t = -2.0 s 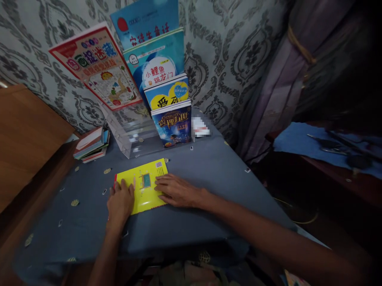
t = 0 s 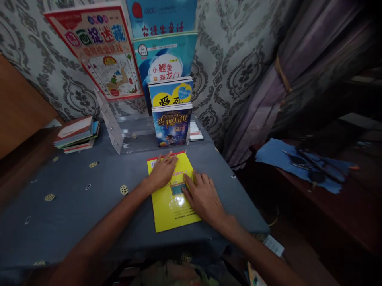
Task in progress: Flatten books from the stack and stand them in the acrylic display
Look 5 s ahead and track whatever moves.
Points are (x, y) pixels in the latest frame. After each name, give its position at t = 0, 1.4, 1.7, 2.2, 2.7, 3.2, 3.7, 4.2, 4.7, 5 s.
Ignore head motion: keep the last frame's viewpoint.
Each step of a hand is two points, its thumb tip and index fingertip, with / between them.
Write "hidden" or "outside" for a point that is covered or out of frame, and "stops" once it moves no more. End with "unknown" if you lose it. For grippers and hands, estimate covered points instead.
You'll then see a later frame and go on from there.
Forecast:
left hand: (173, 166)/(179, 161) (152, 167)/(155, 165) (152, 167)/(156, 164) (151, 167)/(156, 161) (151, 167)/(155, 161) (152, 167)/(156, 161) (151, 167)/(155, 160) (152, 167)/(155, 160) (153, 166)/(156, 160) (176, 165)/(180, 159)
right hand: (184, 187)/(183, 176) (155, 169)/(146, 158) (154, 168)/(148, 158) (154, 169)/(152, 159) (156, 169)/(156, 158) (158, 169)/(159, 157) (163, 167)/(164, 156) (174, 163)/(177, 153) (187, 152)/(181, 148) (191, 147)/(187, 141)

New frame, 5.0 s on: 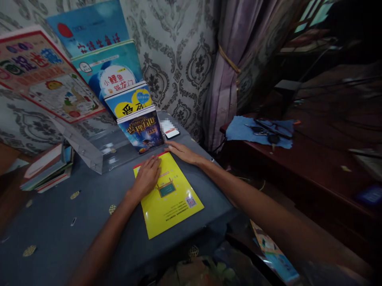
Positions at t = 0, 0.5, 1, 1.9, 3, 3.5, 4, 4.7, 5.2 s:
yellow math workbook: (164, 189) (165, 188) (164, 189) (161, 180) (160, 176) stops
left hand: (159, 168)/(162, 160) (172, 162)/(173, 155) (172, 164)/(174, 157) (173, 163)/(172, 152) (173, 165)/(176, 158) (175, 172)/(180, 167) (179, 178)/(183, 170) (185, 184)/(188, 175) (187, 188)/(190, 177)
right hand: (168, 147)/(164, 142) (168, 146)/(163, 140) (167, 148)/(162, 148) (168, 148)/(163, 148) (168, 149)/(165, 149) (168, 150)/(164, 150) (168, 151)/(163, 151) (168, 154)/(164, 152) (174, 162)/(168, 157)

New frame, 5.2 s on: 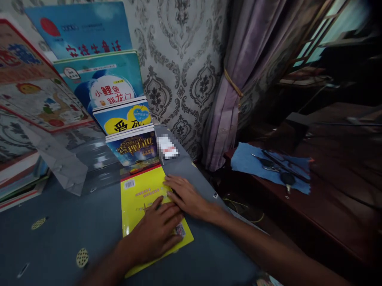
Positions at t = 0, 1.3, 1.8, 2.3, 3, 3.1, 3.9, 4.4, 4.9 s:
yellow math workbook: (152, 211) (151, 199) (152, 203) (152, 206) (149, 208) (148, 209) (145, 211) (149, 210) (152, 207)
right hand: (168, 193)/(161, 184) (176, 201)/(169, 201) unknown

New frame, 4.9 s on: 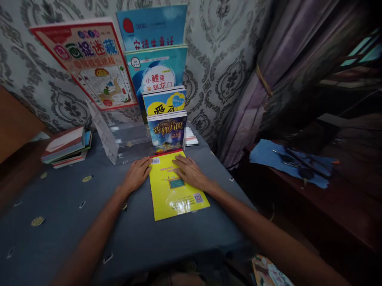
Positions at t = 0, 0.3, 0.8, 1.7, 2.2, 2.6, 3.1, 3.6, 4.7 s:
yellow math workbook: (175, 182) (182, 201) (188, 236) (179, 182) (172, 188) (171, 191) (172, 191) (172, 191) (164, 193)
left hand: (150, 167)/(152, 160) (151, 182)/(155, 172) (150, 271)/(162, 230) (143, 179)/(149, 185) unknown
right hand: (175, 169)/(171, 162) (179, 184)/(174, 174) (187, 214)/(179, 198) (214, 201)/(201, 189) (188, 179)/(189, 181) (180, 177)/(175, 174) (146, 178)/(145, 166) (165, 171)/(163, 161) (188, 156)/(181, 150)

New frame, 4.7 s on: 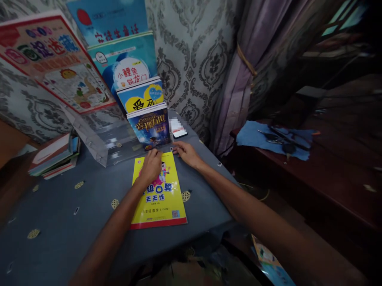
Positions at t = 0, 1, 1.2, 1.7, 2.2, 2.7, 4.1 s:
yellow math workbook: (157, 188) (157, 187) (157, 188) (156, 188) (156, 186) (156, 187) (145, 190)
left hand: (160, 158)/(164, 155) (160, 156)/(165, 152) (161, 158)/(167, 151) (162, 161)/(169, 155) (174, 172)/(172, 163) (176, 175)/(174, 164) (168, 171)/(167, 178)
right hand: (177, 148)/(169, 144) (172, 152)/(169, 148) (173, 152)/(170, 150) (173, 154)/(172, 159) (173, 154)/(172, 160) (173, 153)/(170, 155) (173, 151)/(172, 156)

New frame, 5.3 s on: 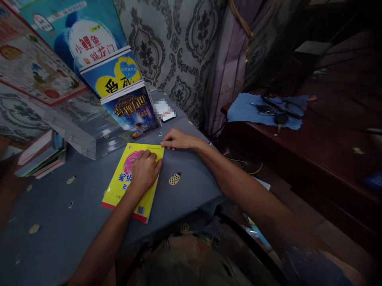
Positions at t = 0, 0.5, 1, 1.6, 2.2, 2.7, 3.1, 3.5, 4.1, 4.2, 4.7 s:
yellow math workbook: (136, 178) (136, 178) (137, 178) (135, 173) (136, 169) (135, 170) (133, 171) stops
left hand: (160, 158)/(157, 163) (159, 157)/(163, 149) (159, 158)/(164, 149) (152, 149)/(152, 141) (153, 163)/(151, 151) (158, 197)/(160, 183) (156, 197)/(160, 189) (155, 198)/(161, 191) (155, 198)/(162, 191) (156, 201)/(162, 193) (157, 207)/(163, 197)
right hand: (161, 144)/(166, 150) (167, 156)/(161, 152) (167, 155)/(161, 151) (155, 148)/(150, 143) (149, 148)/(147, 139) (150, 150)/(147, 142) (157, 180)/(149, 170) (161, 188)/(152, 180) (162, 189)/(152, 182) (164, 193)/(152, 189) (168, 201)/(158, 199)

